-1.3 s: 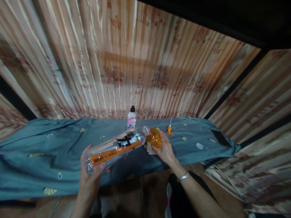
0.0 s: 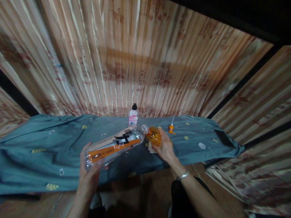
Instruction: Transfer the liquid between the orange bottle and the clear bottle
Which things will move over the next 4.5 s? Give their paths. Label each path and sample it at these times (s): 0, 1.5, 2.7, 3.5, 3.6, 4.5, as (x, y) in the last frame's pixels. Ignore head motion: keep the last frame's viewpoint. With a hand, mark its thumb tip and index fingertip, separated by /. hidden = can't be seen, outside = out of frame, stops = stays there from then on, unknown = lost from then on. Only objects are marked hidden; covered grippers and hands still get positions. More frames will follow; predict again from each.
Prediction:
left hand: (104, 156)/(92, 144) (103, 156)/(91, 142) (106, 151)/(101, 145) (102, 156)/(96, 145) (101, 156)/(93, 144) (101, 155)/(93, 142)

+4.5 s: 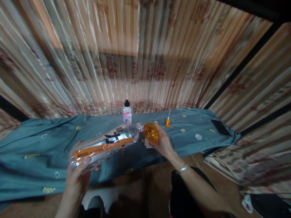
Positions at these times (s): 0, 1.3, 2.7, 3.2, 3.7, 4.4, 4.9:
left hand: (93, 156)/(85, 143) (89, 156)/(80, 142) (90, 155)/(79, 140) (91, 155)/(83, 142) (90, 154)/(81, 140) (91, 155)/(79, 139) (91, 155)/(79, 138)

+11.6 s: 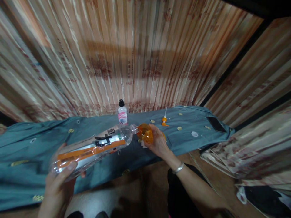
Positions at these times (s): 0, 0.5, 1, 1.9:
left hand: (80, 160)/(70, 144) (79, 160)/(69, 145) (79, 160)/(71, 146) (85, 162)/(79, 148)

